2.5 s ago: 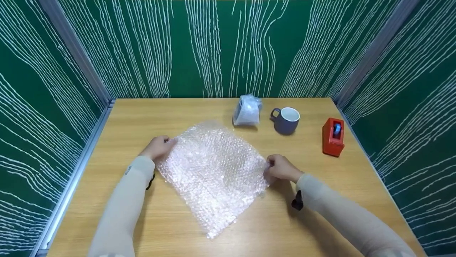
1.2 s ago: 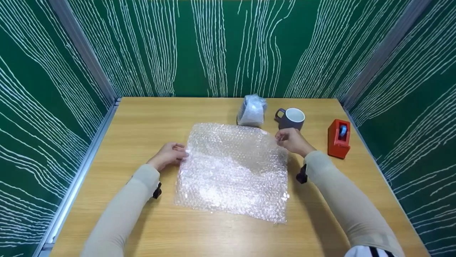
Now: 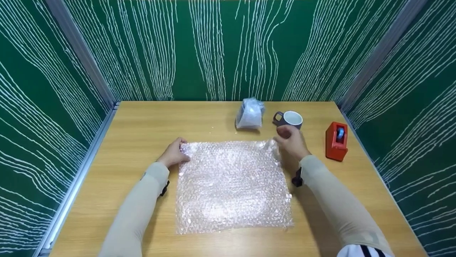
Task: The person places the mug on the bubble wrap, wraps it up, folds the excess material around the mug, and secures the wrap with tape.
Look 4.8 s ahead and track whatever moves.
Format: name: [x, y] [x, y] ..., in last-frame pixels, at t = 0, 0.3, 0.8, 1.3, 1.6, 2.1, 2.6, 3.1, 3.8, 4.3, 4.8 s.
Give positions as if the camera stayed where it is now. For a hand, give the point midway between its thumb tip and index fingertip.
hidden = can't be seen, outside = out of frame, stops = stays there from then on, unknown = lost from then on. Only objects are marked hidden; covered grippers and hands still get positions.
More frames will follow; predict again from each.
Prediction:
dark gray mug with white interior: [290, 121] [290, 121] [289, 124] [289, 124] [289, 124] [290, 123] [291, 120] [287, 123] [271, 131] [253, 143] [238, 157]
right hand: [285, 132] [294, 124] [302, 118] [303, 119] [301, 119] [300, 119] [301, 116] [298, 120] [282, 128] [264, 141] [249, 155]

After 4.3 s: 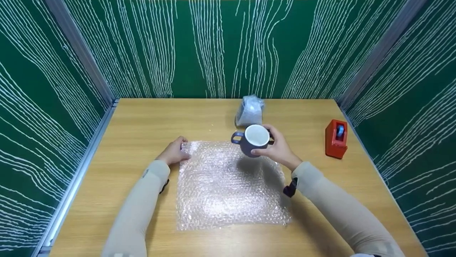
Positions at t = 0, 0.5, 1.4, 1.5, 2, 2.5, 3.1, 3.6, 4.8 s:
dark gray mug with white interior: [254, 141] [238, 154] [232, 170] [232, 170] [232, 169] [232, 164] [233, 158] stops
left hand: [198, 148] [199, 148] [198, 148] [198, 148] [199, 146] [204, 132] [217, 129] [231, 135] [230, 145]
right hand: [264, 138] [250, 152] [241, 168] [241, 168] [241, 168] [242, 162] [242, 156] [242, 156] [240, 136]

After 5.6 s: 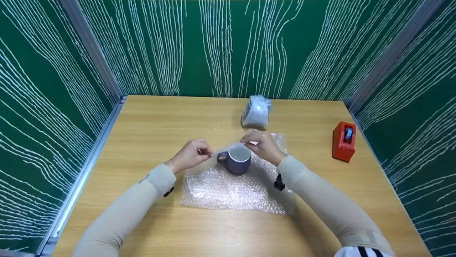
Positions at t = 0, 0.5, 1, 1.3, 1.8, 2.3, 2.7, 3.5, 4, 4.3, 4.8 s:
left hand: [221, 155] [228, 166] [239, 143] [245, 144] [248, 147] [245, 146] stops
right hand: [252, 142] [256, 149] [256, 151] [257, 151] [267, 148] [277, 163] [286, 179] [296, 196] [289, 184] [287, 174] [280, 162]

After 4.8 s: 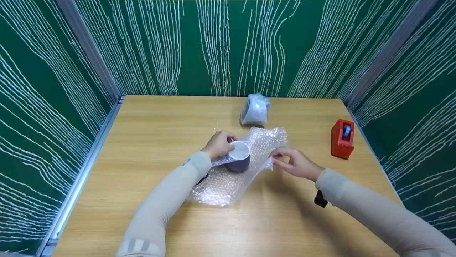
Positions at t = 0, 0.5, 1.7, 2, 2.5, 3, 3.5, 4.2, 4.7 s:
clear bubble wrap sheet: [237, 170] [233, 168] [230, 167] stops
right hand: [280, 160] [271, 147] [251, 132] [249, 131] [248, 131] [251, 136] [248, 155] stops

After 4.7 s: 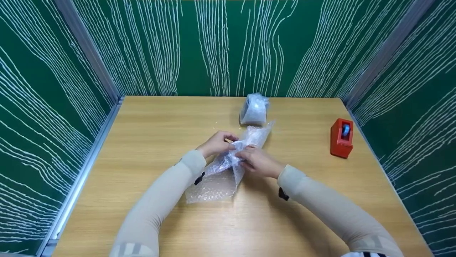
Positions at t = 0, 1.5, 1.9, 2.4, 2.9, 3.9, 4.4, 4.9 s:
clear bubble wrap sheet: [229, 165] [229, 165] [232, 167] [235, 172] stops
right hand: [248, 159] [248, 157] [251, 158] [254, 159] [258, 147] [250, 143] [253, 140] [256, 132]

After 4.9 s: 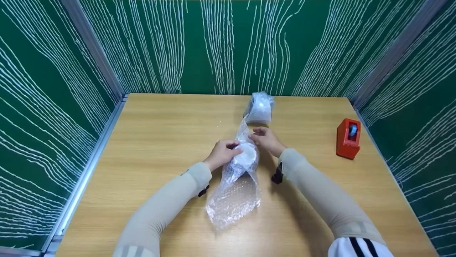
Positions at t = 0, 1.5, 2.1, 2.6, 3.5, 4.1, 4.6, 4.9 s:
right hand: [260, 132] [266, 120] [265, 114] [263, 111] [257, 120] [260, 125] [258, 143] [258, 152]

